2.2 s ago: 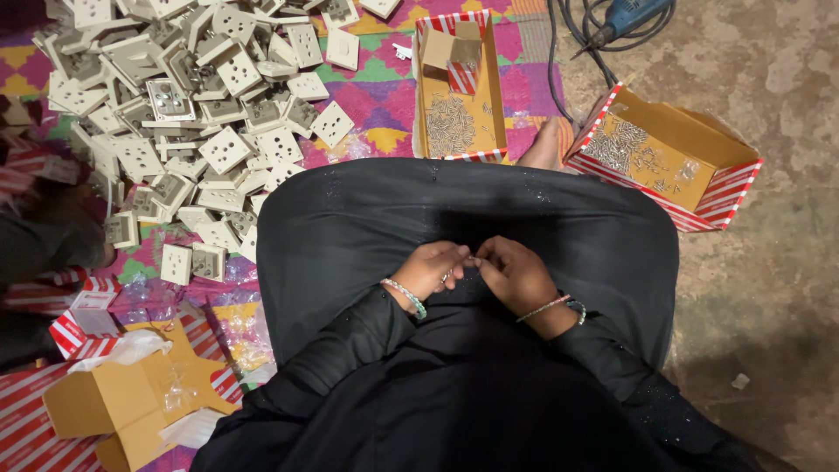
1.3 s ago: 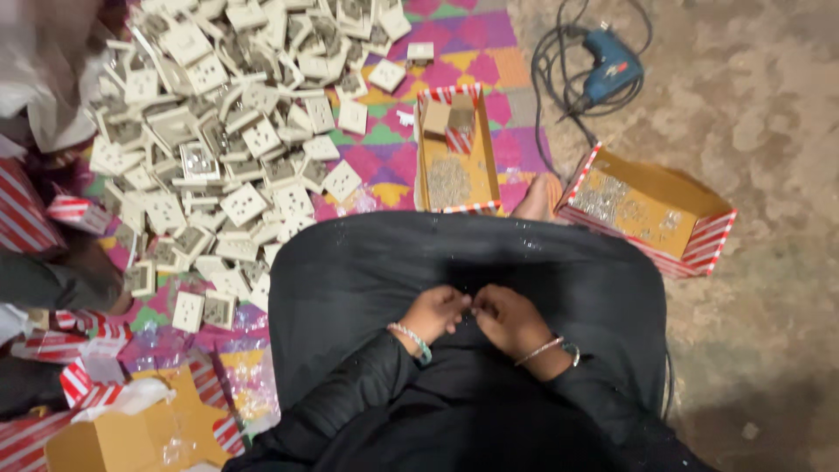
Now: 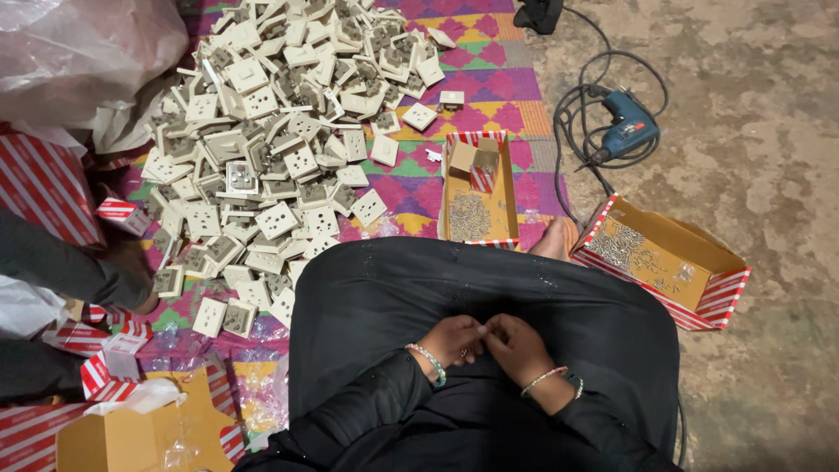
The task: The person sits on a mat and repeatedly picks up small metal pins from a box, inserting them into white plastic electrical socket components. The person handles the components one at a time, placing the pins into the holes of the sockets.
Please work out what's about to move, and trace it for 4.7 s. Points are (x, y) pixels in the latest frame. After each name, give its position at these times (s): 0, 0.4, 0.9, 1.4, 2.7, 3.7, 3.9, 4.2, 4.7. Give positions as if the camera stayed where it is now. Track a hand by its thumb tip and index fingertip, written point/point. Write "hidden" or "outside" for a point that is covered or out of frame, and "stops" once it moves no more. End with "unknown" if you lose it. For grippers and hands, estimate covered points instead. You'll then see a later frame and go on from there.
left hand: (482, 327)/(483, 336) (483, 330)/(484, 337) (480, 332)/(481, 333) (480, 327)/(480, 334) (475, 315)/(479, 331) (476, 322)/(475, 339) (476, 324)/(476, 340) (477, 327)/(473, 341) (469, 311)/(471, 331)

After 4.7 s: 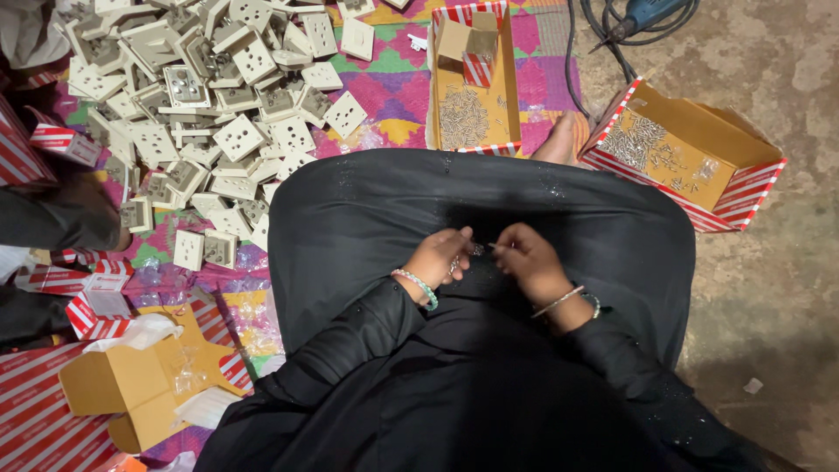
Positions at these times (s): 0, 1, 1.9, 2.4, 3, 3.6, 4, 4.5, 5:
right hand: (496, 248)/(496, 245) (482, 238)/(481, 238) (483, 244)/(483, 242) (482, 244)/(483, 244) (483, 243)/(484, 243) (487, 240)/(488, 238) (494, 234)/(491, 233) (468, 267)/(468, 263) (483, 244)/(484, 240)

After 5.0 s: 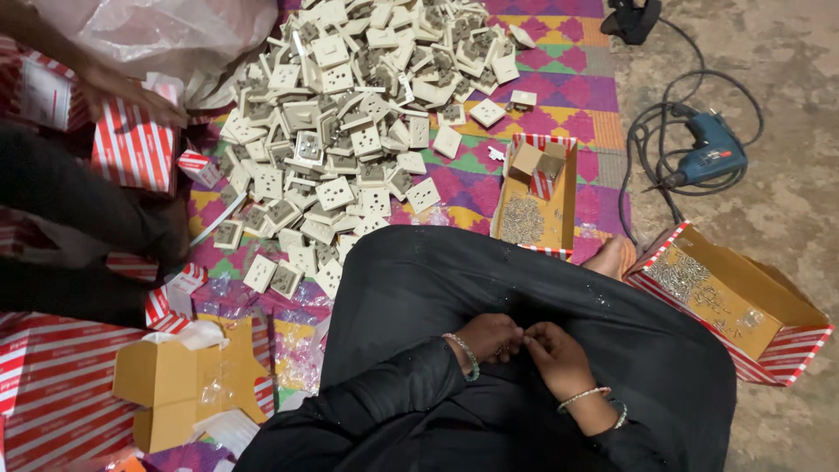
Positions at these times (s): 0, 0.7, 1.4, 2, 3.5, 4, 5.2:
left hand: (519, 330)/(520, 340) (522, 330)/(521, 339) (522, 333)/(518, 338) (521, 328)/(517, 344) (501, 316)/(515, 330) (509, 324)/(512, 349) (508, 346)/(510, 349)
right hand: (528, 340)/(529, 337) (527, 339)/(527, 337) (525, 341)/(524, 338) (528, 339)/(530, 335) (531, 336)/(526, 338) (512, 350)/(509, 356) (513, 351)/(519, 348)

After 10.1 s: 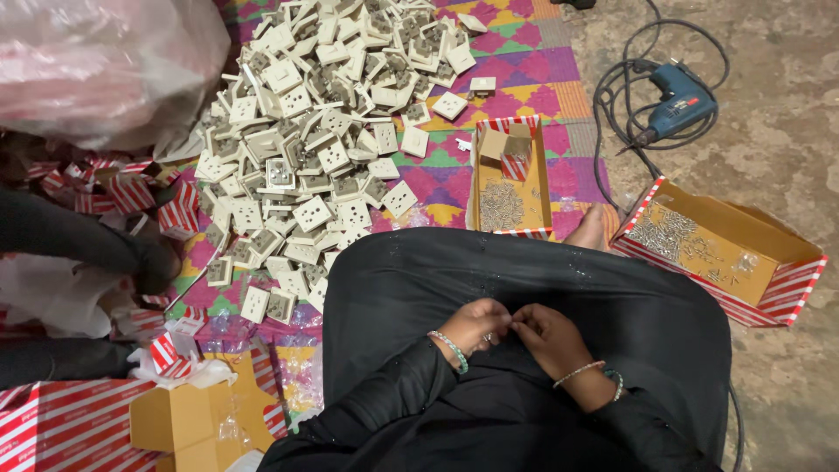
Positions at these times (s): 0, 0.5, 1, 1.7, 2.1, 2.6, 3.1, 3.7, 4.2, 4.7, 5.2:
left hand: (507, 316)/(508, 319) (510, 318)/(511, 322) (509, 316)/(510, 323) (510, 306)/(511, 324) (508, 304)/(515, 320) (514, 303)/(518, 335) (508, 308)/(510, 316) (506, 315)/(506, 320) (494, 303)/(497, 322) (500, 311)/(496, 327) (494, 303)/(507, 318)
right hand: (517, 325)/(517, 323) (518, 325)/(520, 322) (515, 323)/(517, 320) (524, 321)/(525, 320) (525, 301)/(521, 311) (502, 335)/(518, 337) (510, 318)/(510, 316) (510, 321)/(512, 318) (509, 321)/(510, 318) (512, 326)/(514, 324) (505, 330)/(501, 328)

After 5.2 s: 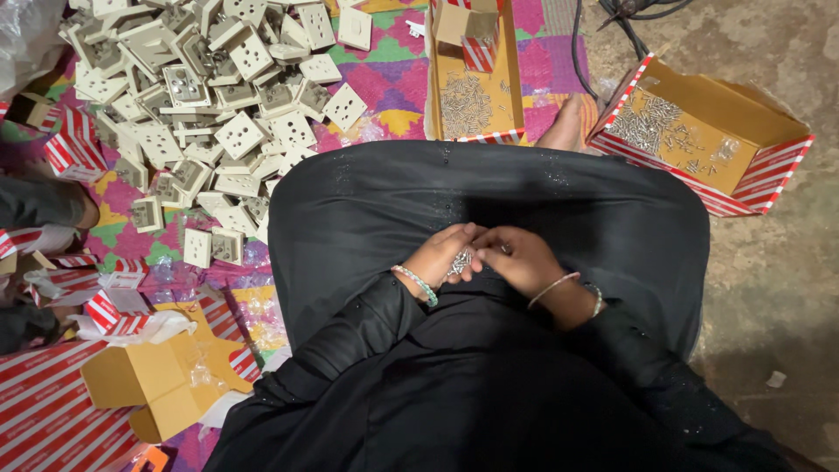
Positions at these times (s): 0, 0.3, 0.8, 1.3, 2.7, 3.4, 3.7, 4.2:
small metal pin: hidden hidden (486, 249) (484, 248) (484, 248) (486, 244) (484, 246) (505, 239)
left hand: (470, 224)/(485, 237) (477, 231)/(480, 254) (478, 246)/(480, 252) (474, 240)/(479, 248) (478, 237)/(478, 252) (471, 234)/(477, 250) (472, 236)/(475, 256) (468, 227)/(478, 241)
right hand: (483, 253)/(479, 250) (475, 264)/(475, 259) (490, 251)/(491, 243) (496, 251)/(493, 246) (493, 252)/(493, 247) (498, 249)/(499, 245) (497, 250)/(497, 247) (503, 239)/(501, 237)

